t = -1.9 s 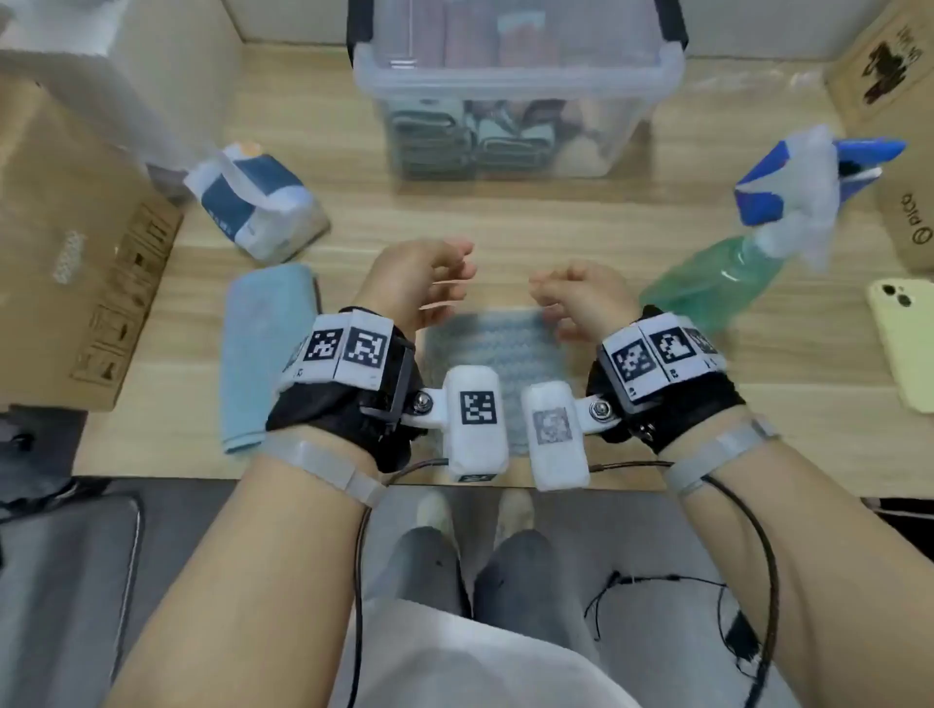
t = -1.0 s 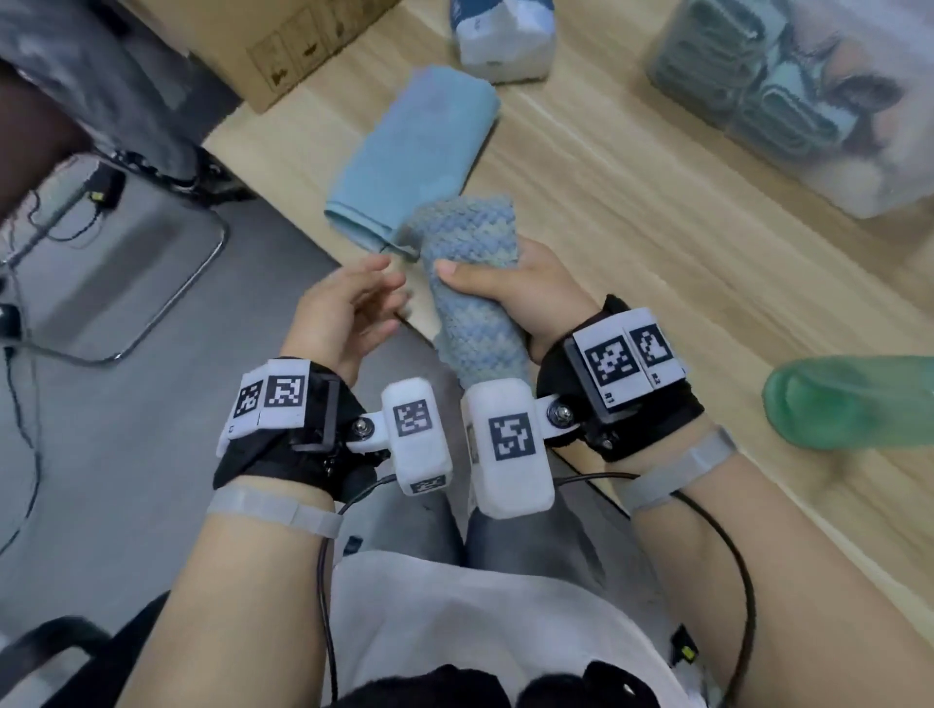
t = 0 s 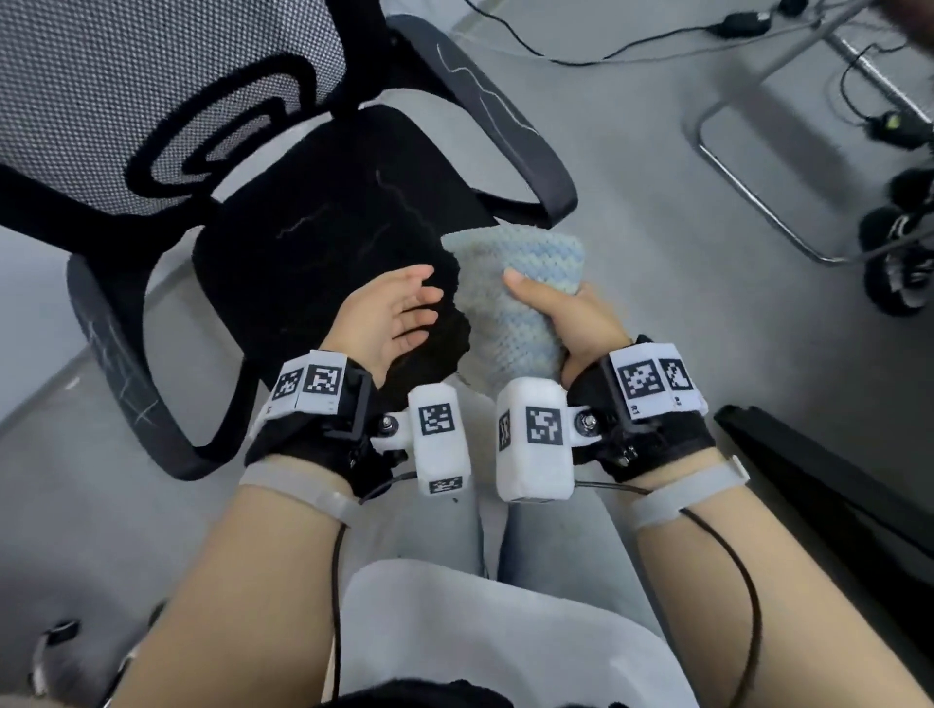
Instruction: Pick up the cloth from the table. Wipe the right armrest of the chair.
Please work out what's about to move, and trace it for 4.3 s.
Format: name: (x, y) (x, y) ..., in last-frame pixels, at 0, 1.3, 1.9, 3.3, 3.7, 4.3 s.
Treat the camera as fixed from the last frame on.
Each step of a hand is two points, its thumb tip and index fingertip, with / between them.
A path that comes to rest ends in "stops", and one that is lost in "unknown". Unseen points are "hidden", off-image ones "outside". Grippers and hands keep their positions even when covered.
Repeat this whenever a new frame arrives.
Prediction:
blue and pale green knitted cloth: (511, 304) (490, 107) (467, 90) (502, 136) (483, 107) (506, 130)
left hand: (417, 278)/(437, 266) (457, 192)/(524, 205) (479, 191)/(517, 201) (502, 183)/(502, 180) (543, 274)/(543, 249) (544, 205)/(538, 183)
right hand: (500, 280)/(500, 279) (475, 126)/(489, 128) (460, 106)/(456, 107) (504, 154)/(485, 143) (478, 124)/(462, 118) (528, 160)/(500, 155)

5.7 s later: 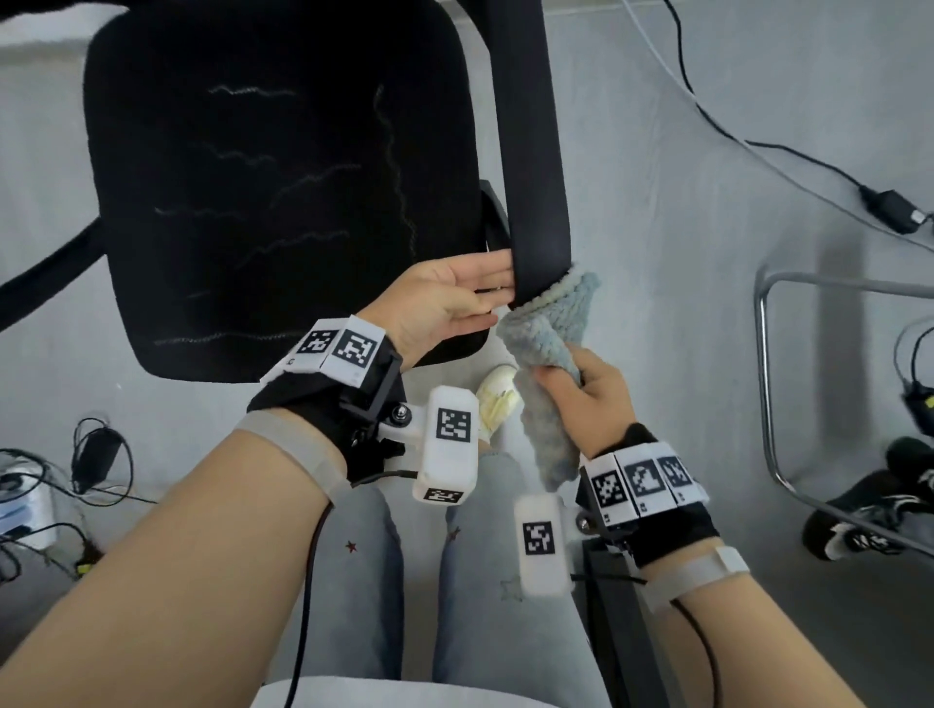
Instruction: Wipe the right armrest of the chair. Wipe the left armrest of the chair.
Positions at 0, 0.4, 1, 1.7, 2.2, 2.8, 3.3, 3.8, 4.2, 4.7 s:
blue and pale green knitted cloth: (547, 358) (265, 340) outside outside outside outside outside outside outside outside
left hand: (492, 308)/(520, 258) (150, 236)/(167, 179) outside outside outside outside outside outside outside outside
right hand: (535, 366)/(524, 372) (253, 304)/(249, 285) outside outside outside outside outside outside outside outside

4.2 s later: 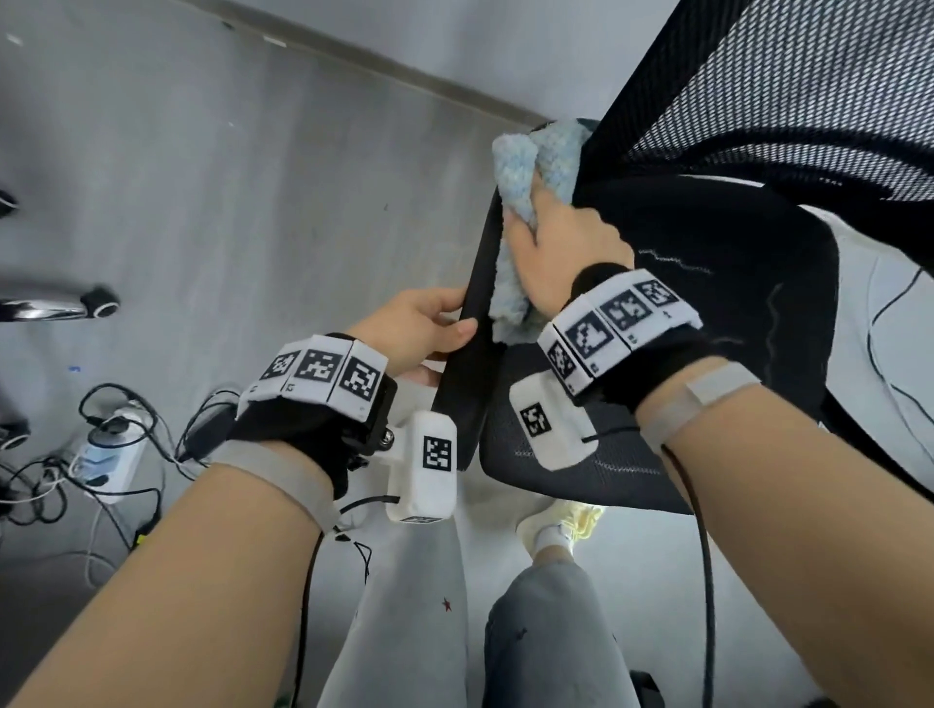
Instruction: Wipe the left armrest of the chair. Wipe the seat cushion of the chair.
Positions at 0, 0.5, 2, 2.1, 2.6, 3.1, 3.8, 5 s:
blue and pale green knitted cloth: (533, 197) (503, 275) (739, 356) (688, 353) (602, 378) (597, 343) (584, 329) (667, 378)
left hand: (476, 324)/(502, 295) (471, 315)/(482, 294) (562, 400)/(538, 356) (548, 391)/(520, 342) (566, 391)/(529, 326) (543, 409)/(522, 331) (504, 417)/(512, 347) (499, 456)/(489, 443)
right hand: (513, 202)/(529, 152) (487, 332)/(474, 263) (715, 361)/(721, 333) (637, 369)/(644, 337) (561, 427)/(556, 379) (588, 384)/(576, 342) (588, 361)/(557, 327) (661, 425)/(645, 368)

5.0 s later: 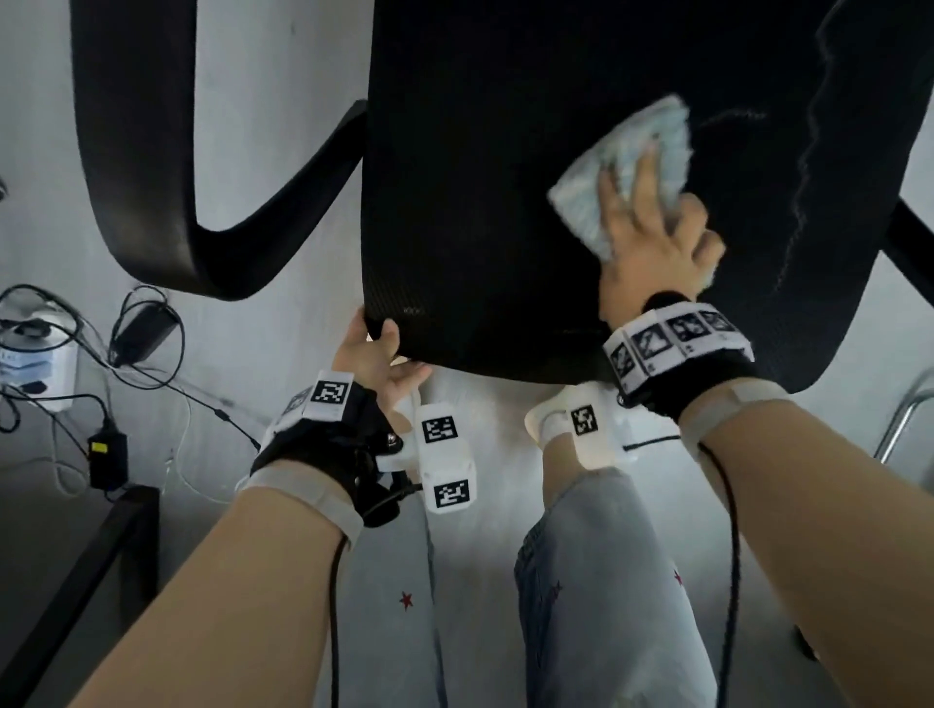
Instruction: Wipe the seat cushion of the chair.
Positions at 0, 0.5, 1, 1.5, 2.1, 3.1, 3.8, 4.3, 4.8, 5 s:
blue and pale green knitted cloth: (630, 182) (504, 214) (534, 237) (612, 279) (765, 177) (707, 248) (824, 129) (775, 80) (733, 61) (746, 56)
left hand: (393, 322)/(390, 309) (327, 299)/(377, 292) (319, 306)/(366, 302) (491, 276)/(428, 247) (530, 328)/(474, 240) (582, 272)/(470, 221) (609, 254)/(506, 144) (597, 214)/(497, 85) (605, 218)/(501, 90) (604, 221)/(501, 92)
right hand: (623, 263)/(596, 170) (518, 279)/(467, 219) (545, 297)/(492, 237) (628, 331)/(561, 290) (742, 258)/(724, 174) (719, 297)/(661, 246) (775, 210)/(766, 112) (743, 165)/(730, 66) (711, 152)/(688, 57) (756, 131)/(704, 64)

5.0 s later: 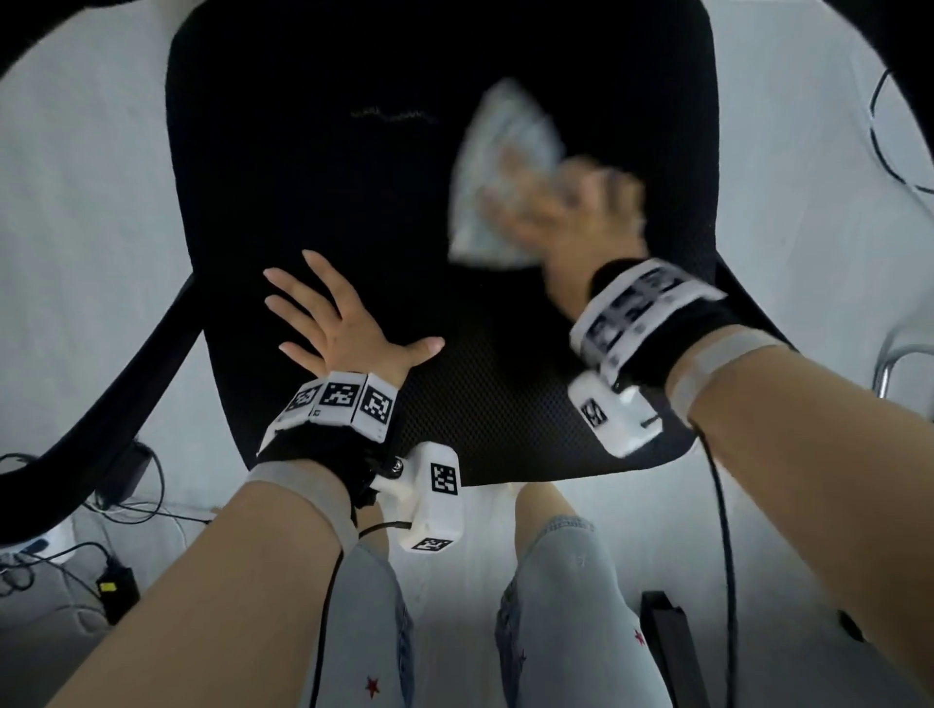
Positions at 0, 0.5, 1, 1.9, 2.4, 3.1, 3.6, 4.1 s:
blue and pale green knitted cloth: (518, 178) (480, 179) (392, 186) (351, 230) (358, 220) (596, 116) (602, 200) (630, 270)
left hand: (449, 339)/(314, 255) (434, 334)/(298, 242) (377, 324)/(249, 220) (331, 326)/(249, 217) (331, 328)/(250, 221) (331, 326)/(248, 225) (380, 361)/(321, 264) (393, 406)/(353, 308)
right hand: (551, 239)/(486, 190) (512, 235)/(447, 191) (434, 236)/(361, 191) (381, 269)/(329, 249) (380, 269)/(310, 229) (595, 201)/(563, 100) (620, 277)/(566, 198) (641, 341)/(601, 264)

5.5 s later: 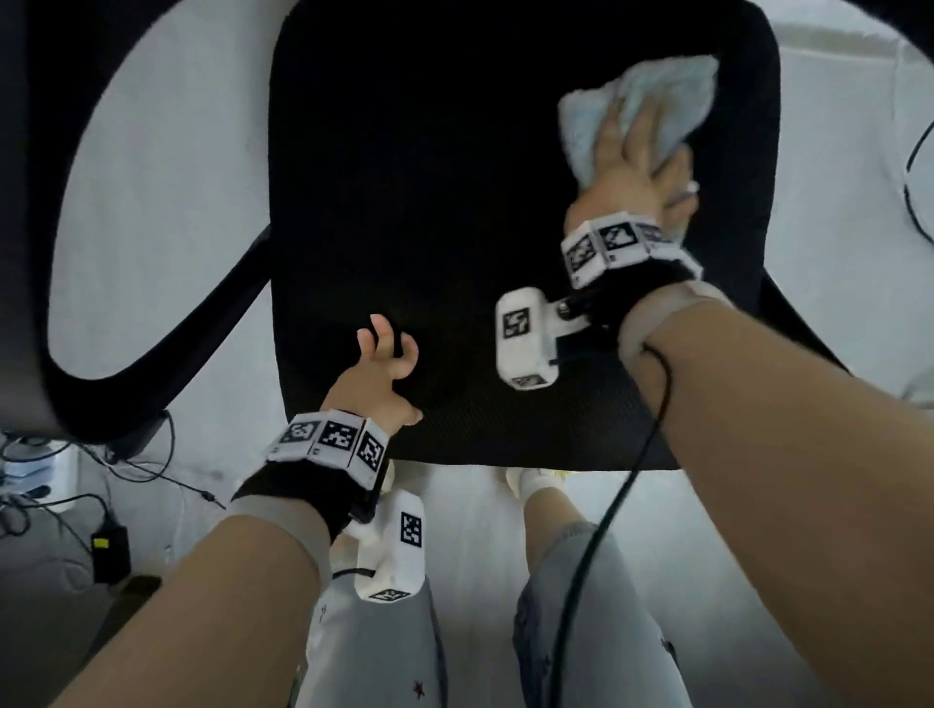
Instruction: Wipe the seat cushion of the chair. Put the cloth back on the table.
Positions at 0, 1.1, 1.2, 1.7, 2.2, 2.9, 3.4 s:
blue and pale green knitted cloth: (639, 131) (687, 326) (700, 367) (522, 445) (698, 605) outside outside
left hand: (416, 409)/(415, 335) (407, 413)/(387, 346) (412, 421)/(390, 360) (476, 438)/(452, 392) (710, 627)/(701, 477) outside outside
right hand: (597, 202)/(606, 103) (667, 404)/(664, 307) (657, 430)/(678, 344) (544, 435)/(519, 399) (864, 635)/(772, 522) outside outside

